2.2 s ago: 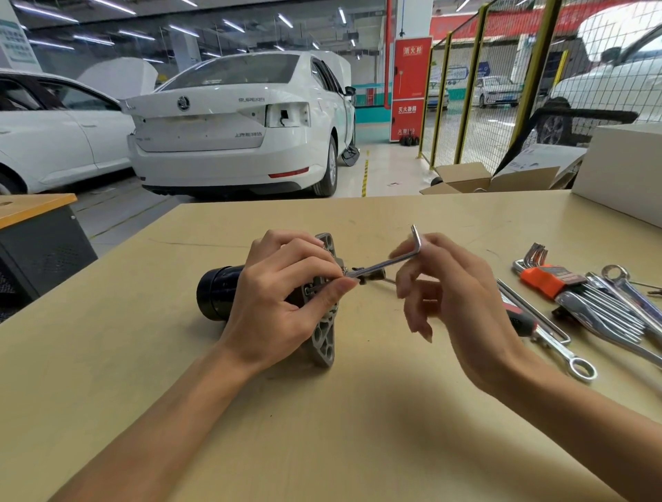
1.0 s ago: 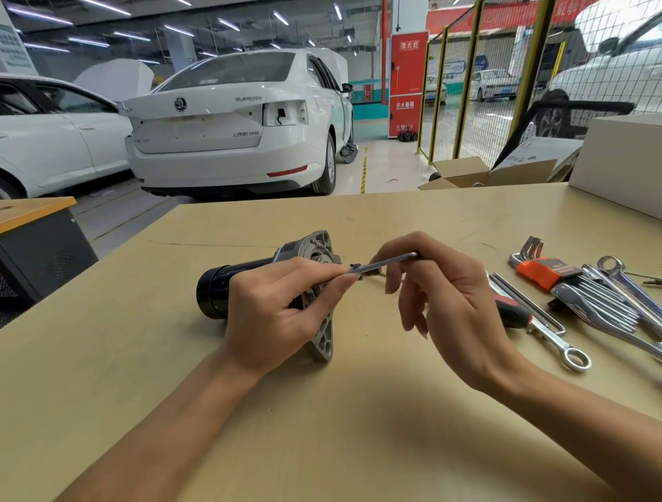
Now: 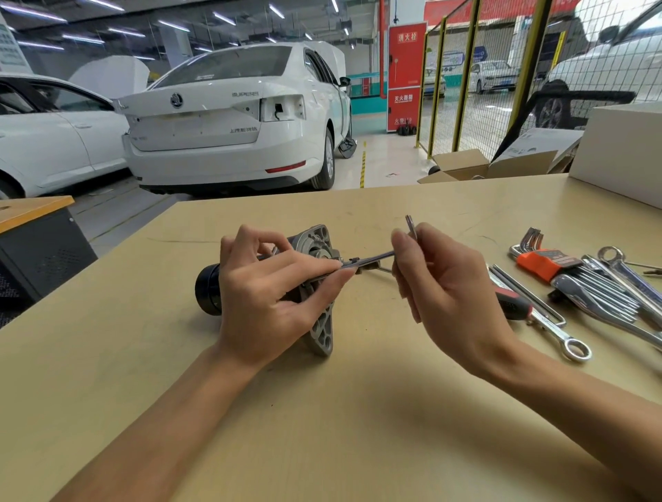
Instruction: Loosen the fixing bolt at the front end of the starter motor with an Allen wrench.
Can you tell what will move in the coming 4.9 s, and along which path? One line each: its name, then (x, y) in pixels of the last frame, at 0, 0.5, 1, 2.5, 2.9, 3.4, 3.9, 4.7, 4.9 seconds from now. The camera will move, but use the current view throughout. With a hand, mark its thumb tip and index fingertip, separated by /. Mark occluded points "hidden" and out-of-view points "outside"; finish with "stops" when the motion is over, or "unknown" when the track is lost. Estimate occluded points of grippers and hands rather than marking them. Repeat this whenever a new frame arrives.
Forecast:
right hand: (394, 230)/(400, 274) (394, 245)/(379, 252) (397, 219)/(435, 285) (394, 233)/(387, 264) (410, 256)/(378, 267) (410, 228)/(394, 282) (394, 236)/(391, 258) (425, 210)/(388, 277) (391, 237)/(402, 284)

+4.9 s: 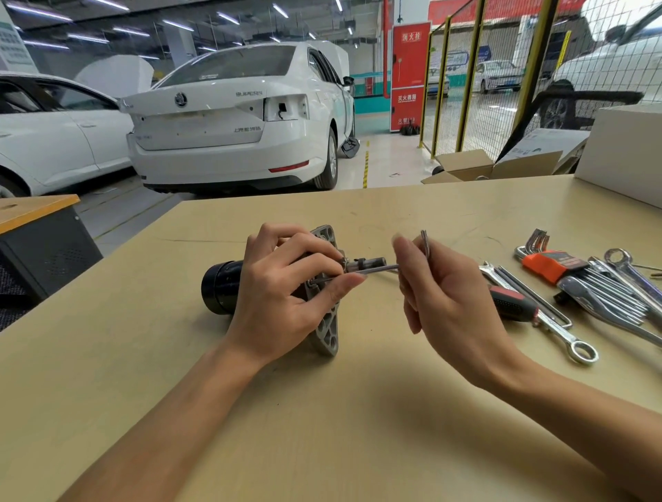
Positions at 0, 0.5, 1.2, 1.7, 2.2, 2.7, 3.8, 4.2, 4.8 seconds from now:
silver L-shaped Allen wrench: (383, 269) (378, 258) (381, 264) (378, 259) (379, 251) (375, 261) stops
right hand: (398, 238)/(408, 285) (394, 232)/(401, 263) (394, 240)/(429, 291) (395, 240)/(388, 269) (422, 214)/(428, 275) (397, 238)/(392, 280) (406, 230)/(401, 273) (388, 245)/(389, 243) (402, 229)/(397, 277)

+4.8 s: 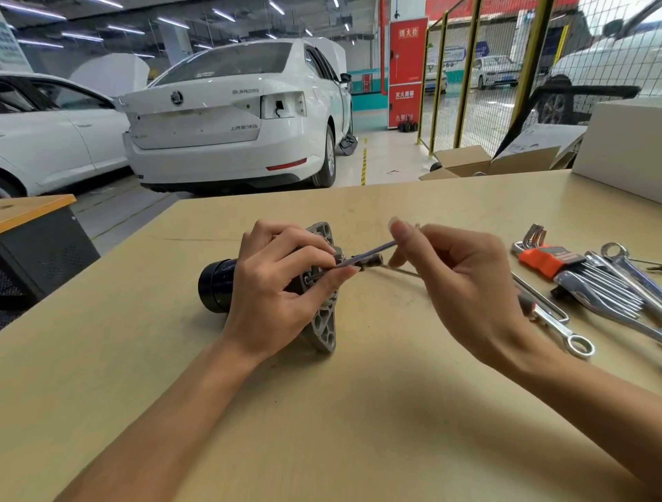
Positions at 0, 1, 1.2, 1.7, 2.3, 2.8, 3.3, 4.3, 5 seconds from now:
silver L-shaped Allen wrench: (372, 253) (369, 251) (367, 247) (359, 247) (368, 254) (374, 257) (364, 253) (370, 251) (364, 252)
right hand: (399, 225)/(394, 273) (397, 213)/(383, 246) (385, 217)/(375, 261) (376, 233)/(372, 244) (404, 241)/(365, 248) (414, 207)/(410, 270) (394, 224)/(372, 237) (410, 214)/(391, 259) (396, 227)/(388, 248)

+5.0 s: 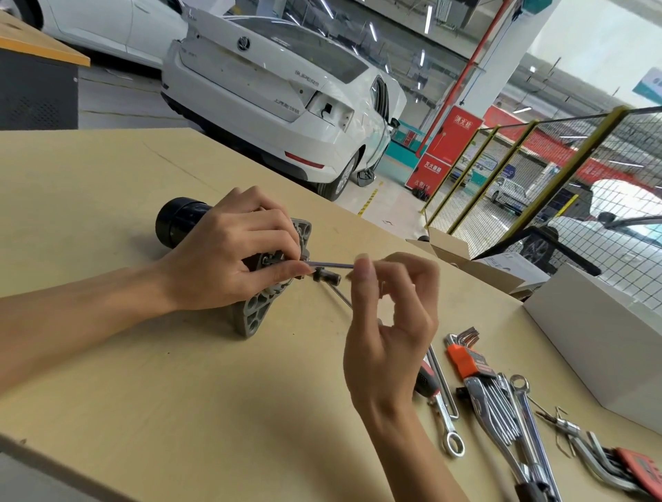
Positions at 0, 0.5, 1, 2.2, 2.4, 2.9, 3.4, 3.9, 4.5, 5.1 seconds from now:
right hand: (367, 259)/(351, 273) (385, 253)/(348, 280) (364, 263)/(353, 254) (373, 260)/(351, 286) (371, 265)/(353, 252) (384, 254)/(333, 280) (373, 264)/(356, 248) (387, 259)/(337, 282) (377, 263)/(333, 284) (377, 261)/(326, 312)

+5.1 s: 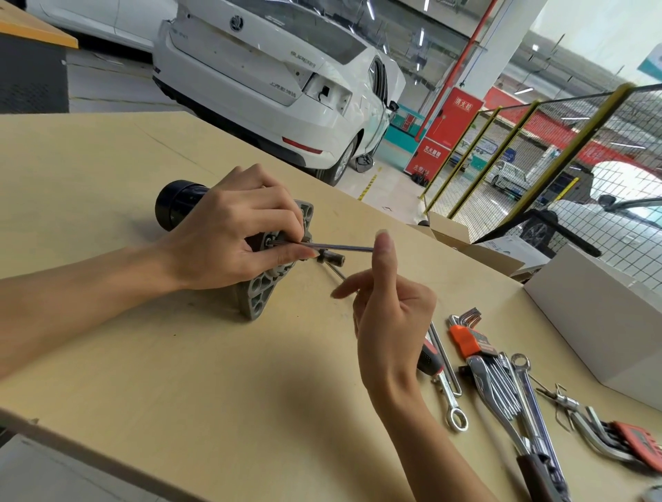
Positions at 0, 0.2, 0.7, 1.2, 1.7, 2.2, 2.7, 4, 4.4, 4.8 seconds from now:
right hand: (381, 240)/(330, 292) (381, 246)/(337, 275) (385, 238)/(340, 267) (377, 243)/(355, 286) (380, 245)/(338, 271) (376, 245)/(352, 274) (387, 236)/(345, 275) (398, 240)/(341, 274) (363, 243)/(336, 271) (370, 244)/(352, 270)

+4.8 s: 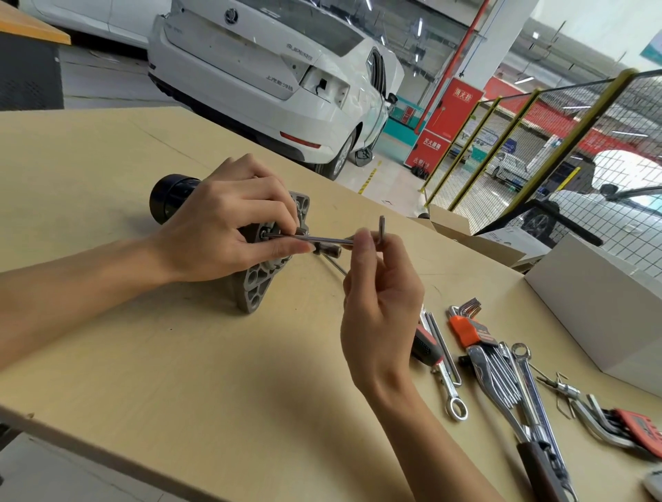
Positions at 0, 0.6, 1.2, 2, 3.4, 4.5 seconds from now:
right hand: (365, 233)/(347, 260) (377, 227)/(332, 267) (376, 232)/(330, 273) (370, 233)/(340, 262) (385, 225)/(341, 275) (386, 223)/(334, 255)

